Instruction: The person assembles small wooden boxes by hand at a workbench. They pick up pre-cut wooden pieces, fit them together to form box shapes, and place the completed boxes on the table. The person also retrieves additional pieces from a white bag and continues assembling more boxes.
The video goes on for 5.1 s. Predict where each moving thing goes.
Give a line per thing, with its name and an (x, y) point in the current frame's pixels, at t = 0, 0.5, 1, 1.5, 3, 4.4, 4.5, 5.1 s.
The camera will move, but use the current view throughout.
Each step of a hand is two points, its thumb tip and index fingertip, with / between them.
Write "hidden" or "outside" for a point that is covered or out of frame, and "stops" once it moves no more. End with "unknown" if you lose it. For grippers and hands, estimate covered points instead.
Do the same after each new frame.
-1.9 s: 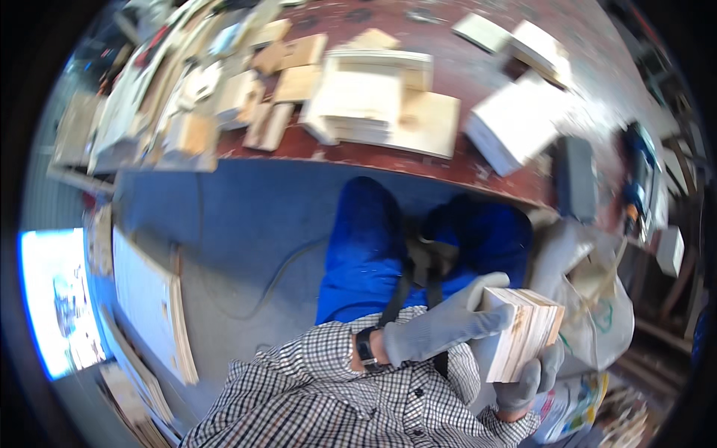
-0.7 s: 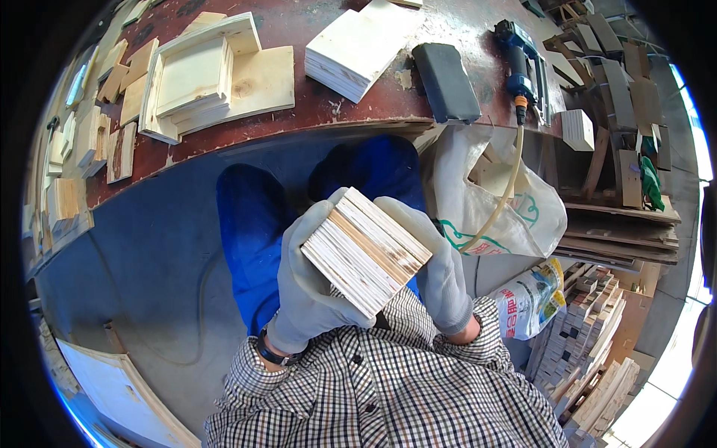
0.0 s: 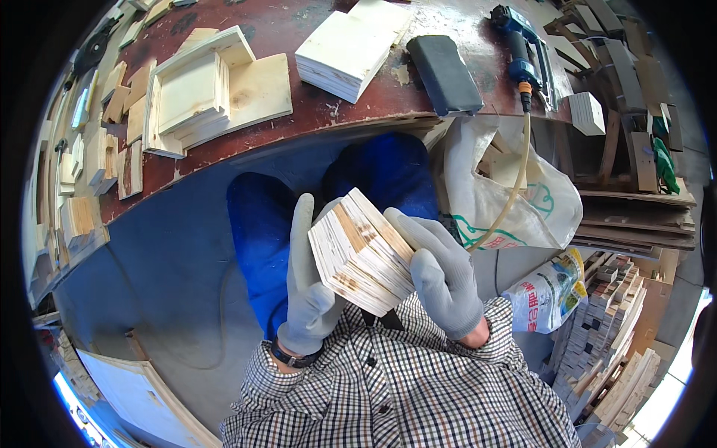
layered plywood block with brown stripe: (362, 252) (311, 256) (328, 248) (334, 242) (366, 235) (319, 257) (315, 258) (347, 295)
left hand: (318, 292)/(310, 201) (232, 259)/(282, 215) (256, 264)/(306, 217) (253, 247)/(318, 213) (290, 240)/(337, 221) (299, 234)/(384, 241) (295, 239)/(381, 243) (271, 275)/(345, 236)
right hand: (409, 264)/(397, 216) (356, 321)/(367, 245) (373, 286)/(381, 226) (362, 302)/(387, 213) (371, 287)/(405, 209) (395, 268)/(402, 214) (399, 264)/(404, 212) (375, 300)/(386, 227)

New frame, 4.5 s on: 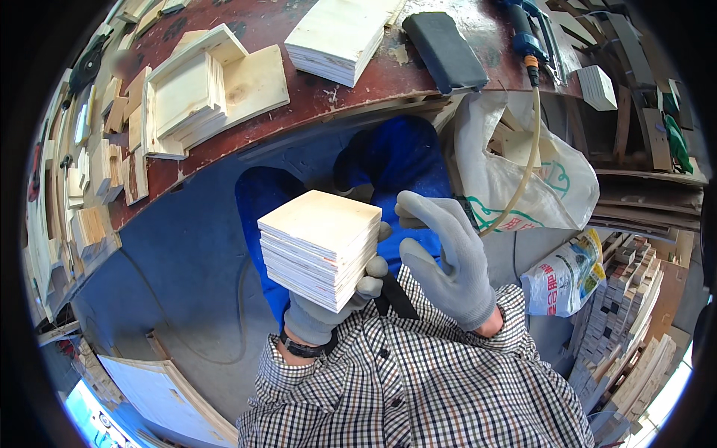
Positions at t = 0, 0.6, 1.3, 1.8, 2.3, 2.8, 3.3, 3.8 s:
layered plywood block with brown stripe: (319, 248) (353, 284) (339, 300) (340, 295) (360, 275) (586, 164) (505, 140) (475, 159)
left hand: (300, 229)/(387, 229) (274, 268)/(349, 223) (251, 272)/(344, 215) (264, 247)/(338, 226) (299, 206)/(376, 203) (482, 197)/(507, 149) (471, 191)/(491, 183) (470, 205)/(484, 192)
right hand: (406, 250)/(407, 195) (382, 288)/(390, 212) (372, 324)/(373, 262) (364, 361)/(354, 244) (380, 306)/(395, 228) (569, 178)/(612, 168) (502, 160)/(514, 124) (533, 203)/(527, 207)

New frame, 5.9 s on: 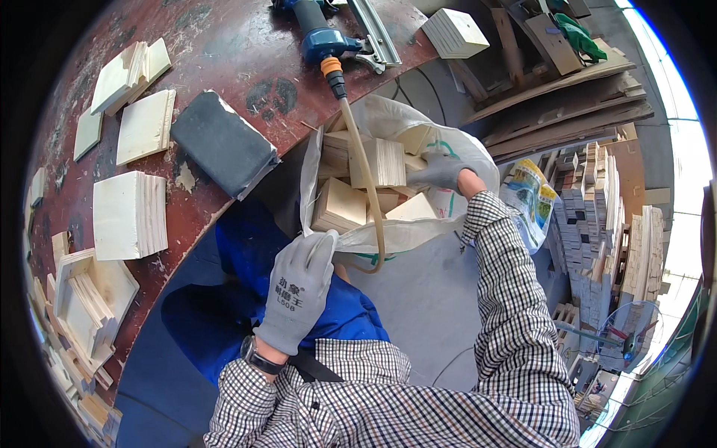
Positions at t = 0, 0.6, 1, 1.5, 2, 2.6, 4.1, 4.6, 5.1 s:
layered plywood block with pencil line: (412, 168) (422, 171) (421, 172) (465, 181) (283, 361) (247, 385) (278, 361) (288, 357) (299, 351)
left hand: (330, 267)/(331, 236) (335, 266)/(336, 230) (332, 267)/(333, 234) (334, 271)/(329, 228) (247, 400)/(247, 308) (262, 412)/(214, 348) (252, 385)/(243, 339) (278, 406)/(243, 348) (264, 399)/(254, 351)
right hand: (407, 181)/(417, 160) (418, 169)/(425, 158) (418, 168)/(423, 160) (491, 205)/(483, 155) (320, 374)/(284, 361) (298, 417)/(248, 326) (311, 399)/(270, 291) (369, 312)/(289, 316) (341, 318)/(305, 291)

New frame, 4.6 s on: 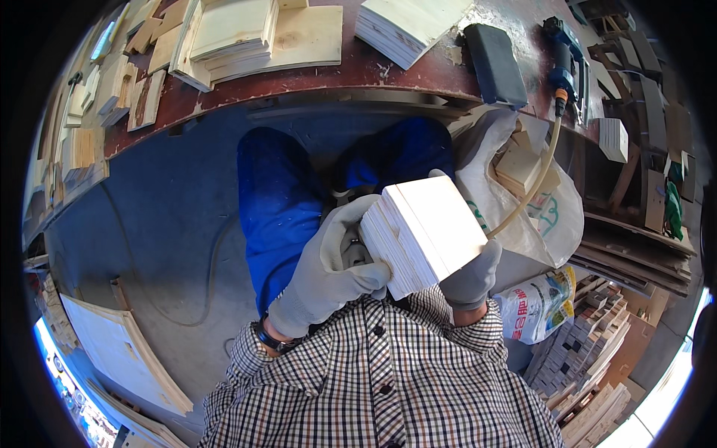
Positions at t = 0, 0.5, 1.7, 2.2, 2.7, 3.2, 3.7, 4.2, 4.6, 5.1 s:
layered plywood block with pencil line: (422, 235) (425, 241) (515, 204) (466, 186) (285, 198) (371, 176) (426, 179) (422, 186) (409, 192) (407, 191)
left hand: (388, 270)/(371, 199) (374, 255)/(378, 211) (497, 252)/(452, 115) (453, 317)/(442, 48) (215, 251)/(276, 89) (351, 250)/(344, 93) (421, 250)/(406, 109) (423, 259)/(399, 113) (403, 267)/(387, 122) (395, 263)/(383, 122)
right hand: (509, 247)/(447, 206) (484, 238)/(443, 206) (591, 239)/(494, 124) (557, 277)/(485, 119) (333, 310)/(399, 132) (382, 258)/(429, 112) (424, 254)/(463, 124) (429, 261)/(459, 130) (417, 265)/(452, 130) (412, 265)/(453, 129)

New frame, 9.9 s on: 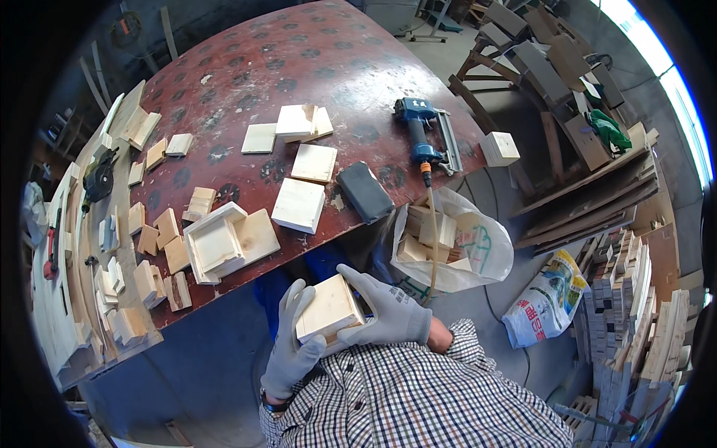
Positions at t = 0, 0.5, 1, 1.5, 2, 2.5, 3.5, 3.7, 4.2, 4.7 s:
layered plywood block with pencil line: (329, 314) (350, 264) (370, 119) (354, 130) stops
thick pale plywood block: (298, 205) (298, 205) (298, 205) (298, 205) (260, 164) (223, 169) (210, 175) stops
thin stack of plywood squares: (314, 162) (314, 162) (314, 162) (314, 162) (314, 162) (314, 162) (311, 162) (289, 186) (259, 299) (249, 316)
left hand: (321, 340)/(307, 292) (318, 328)/(297, 280) (300, 340)/(272, 300) (234, 332)/(210, 307) (243, 352)/(220, 330) (229, 363)/(211, 345) (222, 355)/(213, 336) (229, 343)/(210, 321) (298, 312)/(197, 274) (287, 314)/(203, 298)
right hand: (343, 341)/(345, 263) (359, 276)/(377, 224) (359, 139)/(399, 110) (310, 234)/(314, 173) (271, 174)/(285, 130) (249, 173)/(247, 141) (321, 184)/(327, 142) (291, 209)/(291, 181) (283, 321)/(247, 278) (272, 343)/(245, 290)

